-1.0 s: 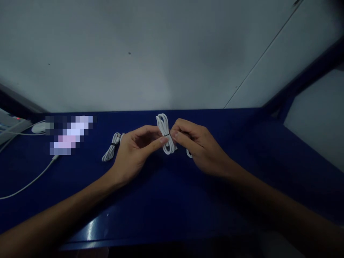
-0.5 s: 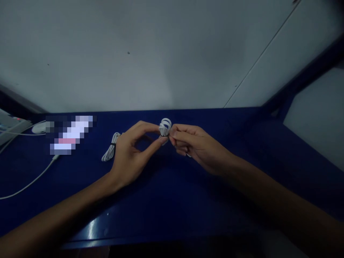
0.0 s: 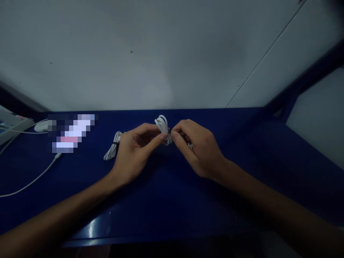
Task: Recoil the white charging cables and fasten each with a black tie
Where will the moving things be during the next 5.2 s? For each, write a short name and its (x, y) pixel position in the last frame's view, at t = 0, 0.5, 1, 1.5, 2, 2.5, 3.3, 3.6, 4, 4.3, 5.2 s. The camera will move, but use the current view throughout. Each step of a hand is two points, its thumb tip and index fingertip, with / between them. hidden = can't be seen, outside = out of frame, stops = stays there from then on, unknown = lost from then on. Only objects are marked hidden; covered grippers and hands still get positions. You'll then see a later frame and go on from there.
coiled white cable with black tie: (164, 130) (164, 131) (164, 131) (163, 132) (163, 135) (163, 132) (165, 134) (168, 135) (166, 135) (166, 135) (172, 141)
left hand: (169, 136)/(169, 132) (169, 134)/(168, 134) (166, 140)/(168, 132) (167, 136)/(170, 126) (164, 129)/(171, 138) (164, 131)/(169, 129) (166, 134)/(166, 123) (168, 134)/(173, 130) (168, 137)/(171, 134) (167, 136)/(171, 134) (173, 139)/(186, 136)
right hand: (174, 133)/(173, 141) (174, 130)/(171, 134) (167, 134)/(169, 138) (169, 131)/(170, 133) (172, 130)/(170, 132) (170, 131)/(170, 132) (169, 134)/(172, 133) (169, 132)/(176, 133) (167, 136)/(175, 138) (167, 137)/(175, 139) (173, 147)/(164, 132)

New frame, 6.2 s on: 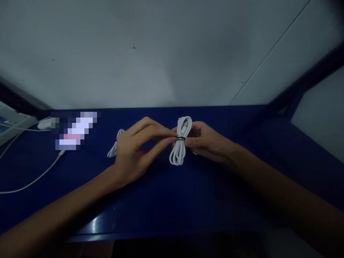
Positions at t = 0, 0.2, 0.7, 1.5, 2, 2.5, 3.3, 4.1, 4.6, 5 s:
coiled white cable with black tie: (181, 140) (181, 141) (181, 143) (182, 143) (178, 138) (172, 135) (173, 145) (178, 141) (182, 141) (179, 143)
left hand: (173, 141)/(178, 135) (174, 143)/(179, 138) (174, 144)/(182, 140) (164, 134)/(165, 128) (175, 130)/(184, 133) (172, 129)/(182, 129) (174, 131)/(184, 140) (183, 144)/(190, 146) (182, 142)/(191, 150) (178, 139)/(189, 151)
right hand: (181, 146)/(171, 134) (181, 148)/(171, 133) (182, 150)/(175, 136) (183, 147)/(170, 131) (179, 145)/(178, 125) (174, 133)/(173, 120) (174, 128)/(165, 128) (178, 121)/(181, 132) (180, 120)/(185, 137) (181, 122)/(183, 138)

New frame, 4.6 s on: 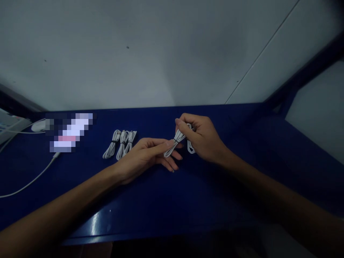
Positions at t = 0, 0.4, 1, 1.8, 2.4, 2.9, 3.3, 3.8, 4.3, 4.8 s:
coiled white cable with black tie: (176, 141) (173, 143) (173, 146) (171, 146) (174, 153) (175, 146) (175, 146) (175, 144) (175, 147) (170, 141)
left hand: (175, 142)/(185, 150) (172, 139)/(183, 150) (174, 143)/(184, 151) (170, 138)/(185, 150) (177, 148)/(186, 150) (179, 143)/(187, 153) (177, 141)/(183, 159) (174, 138)/(185, 150) (178, 145)/(186, 149) (178, 145)/(179, 136)
right hand: (173, 120)/(179, 137) (175, 122)/(177, 137) (172, 124)/(175, 140) (176, 124)/(176, 138) (171, 132)/(176, 140) (172, 127)/(179, 135) (178, 128)/(182, 136) (181, 125)/(183, 134) (183, 128)/(183, 137) (183, 128)/(180, 136)

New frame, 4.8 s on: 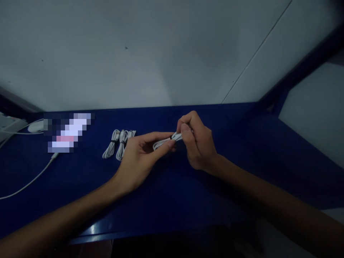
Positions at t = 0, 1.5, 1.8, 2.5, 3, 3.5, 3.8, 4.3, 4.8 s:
coiled white cable with black tie: (170, 140) (170, 140) (170, 139) (170, 141) (171, 144) (170, 144) (171, 140) (179, 141) (176, 138)
left hand: (177, 143)/(179, 135) (174, 146)/(174, 135) (176, 145)/(176, 135) (174, 148)/(176, 137) (173, 150)/(181, 142) (171, 148)/(180, 141) (175, 148)/(172, 136) (183, 152)/(185, 151) (181, 149)/(183, 146)
right hand: (182, 127)/(179, 135) (178, 125)/(182, 144) (179, 125)/(181, 143) (178, 125)/(183, 145) (175, 127)/(184, 146) (172, 126)/(183, 148) (174, 123)/(178, 138) (175, 115)/(178, 132) (174, 112)/(170, 129)

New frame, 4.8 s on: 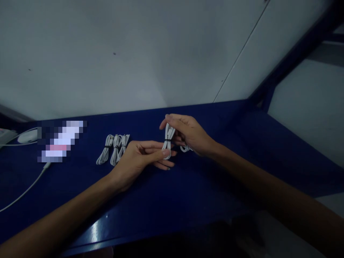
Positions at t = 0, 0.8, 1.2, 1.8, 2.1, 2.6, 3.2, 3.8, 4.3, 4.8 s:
coiled white cable with black tie: (168, 140) (162, 134) (161, 133) (161, 133) (161, 134) (163, 137) stops
left hand: (173, 151)/(176, 147) (168, 145)/(167, 142) (167, 144)/(165, 141) (166, 143)/(167, 142) (167, 144)/(168, 142) (170, 146)/(169, 146) (170, 148)/(168, 145) (167, 143)/(166, 146) (169, 145)/(172, 147) (170, 148)/(172, 148)
right hand: (163, 116)/(162, 132) (159, 130)/(152, 126) (159, 130)/(152, 122) (160, 130)/(156, 120) (159, 130)/(157, 123) (159, 124)/(158, 127) (158, 124)/(158, 127) (162, 123)/(155, 123) (162, 126)/(153, 123) (159, 130)/(151, 123)

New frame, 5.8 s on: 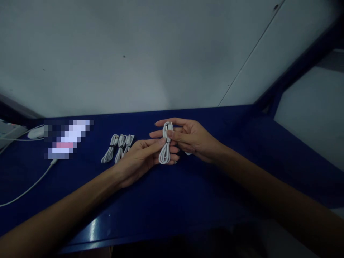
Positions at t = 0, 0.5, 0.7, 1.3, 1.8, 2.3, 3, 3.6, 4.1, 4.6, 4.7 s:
coiled white cable with black tie: (167, 143) (165, 142) (164, 142) (170, 136) (164, 136) (166, 139) (165, 142) stops
left hand: (167, 138)/(177, 145) (170, 141)/(175, 146) (170, 142)/(174, 147) (164, 145)/(166, 147) (166, 140)/(173, 149) (168, 144)/(172, 143) (172, 146)/(172, 149) (168, 143)/(173, 146) (172, 147)/(175, 146) (170, 146)/(173, 144) (169, 146)/(172, 145)
right hand: (163, 133)/(155, 126) (161, 134)/(157, 127) (161, 136)/(157, 128) (159, 138)/(168, 134) (164, 129)/(160, 126) (159, 133)/(166, 132) (162, 133)/(165, 130) (163, 131)/(157, 129) (162, 136)/(158, 130) (160, 136)/(163, 134) (160, 137)/(165, 134)

